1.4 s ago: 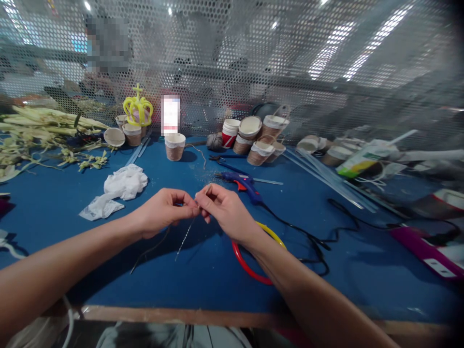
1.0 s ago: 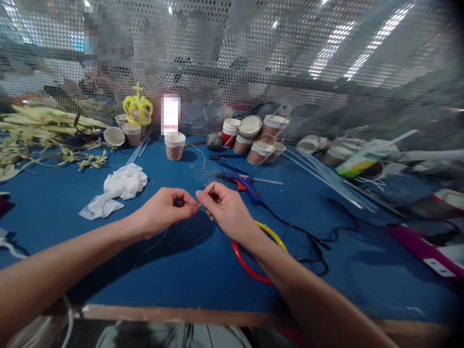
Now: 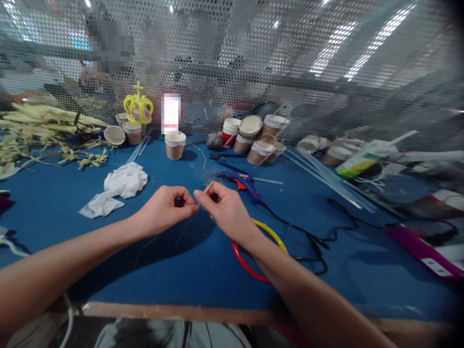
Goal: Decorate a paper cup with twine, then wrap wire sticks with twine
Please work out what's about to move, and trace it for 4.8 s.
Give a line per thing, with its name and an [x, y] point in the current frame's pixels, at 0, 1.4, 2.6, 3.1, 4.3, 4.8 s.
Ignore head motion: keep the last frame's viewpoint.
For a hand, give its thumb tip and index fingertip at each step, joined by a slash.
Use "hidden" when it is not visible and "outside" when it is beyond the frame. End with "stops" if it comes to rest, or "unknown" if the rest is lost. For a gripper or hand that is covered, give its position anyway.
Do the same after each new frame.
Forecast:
piece of brown twine: [157, 235] [159, 235] [149, 240] [157, 233] [152, 232] [157, 232]

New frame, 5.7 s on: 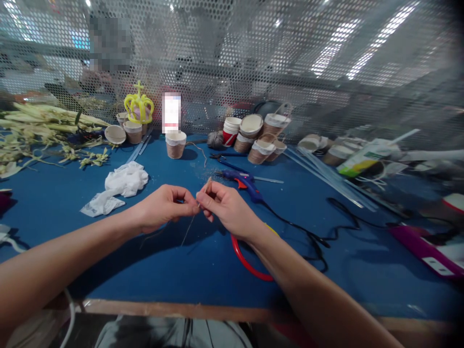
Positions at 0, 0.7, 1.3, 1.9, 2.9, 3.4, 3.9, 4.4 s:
thin metal wire stick: [196, 208] [194, 196] [193, 191] [199, 206] stops
piece of brown twine: [161, 231] [167, 218] [171, 214] [200, 202] stops
left hand: [201, 209]/[193, 212] [199, 196]/[190, 200] [198, 187]/[187, 192] [203, 207]/[196, 210] [203, 210]/[195, 212] [201, 211]/[194, 213] [200, 207]/[196, 212] [198, 208]/[193, 212]

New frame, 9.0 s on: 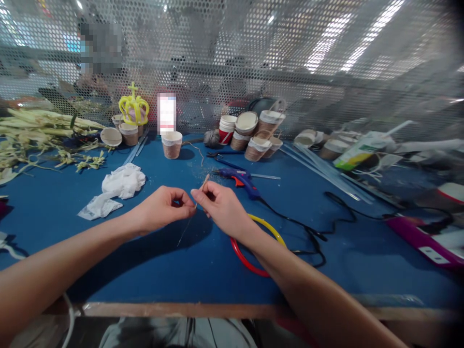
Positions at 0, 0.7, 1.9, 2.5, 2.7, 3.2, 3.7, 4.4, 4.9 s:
thin metal wire stick: [195, 207] [196, 205] [190, 192] [194, 200] [194, 201] [187, 192] [187, 191] [193, 201] [194, 202]
piece of brown twine: [196, 204] [197, 203] [191, 189] [195, 196] [195, 197] [187, 180] [186, 180] [197, 191] [198, 192]
left hand: [196, 210]/[190, 214] [197, 210]/[191, 213] [191, 195]/[186, 199] [197, 206]/[188, 207] [196, 206]/[188, 209] [191, 191]/[184, 194] [190, 192]/[185, 194] [197, 204]/[188, 209] [195, 206]/[186, 209]
right hand: [192, 191]/[202, 203] [191, 191]/[200, 202] [186, 181]/[195, 190] [190, 188]/[195, 197] [190, 186]/[198, 198] [183, 200]/[189, 207] [183, 206]/[188, 209] [188, 193]/[192, 200] [190, 191]/[194, 199]

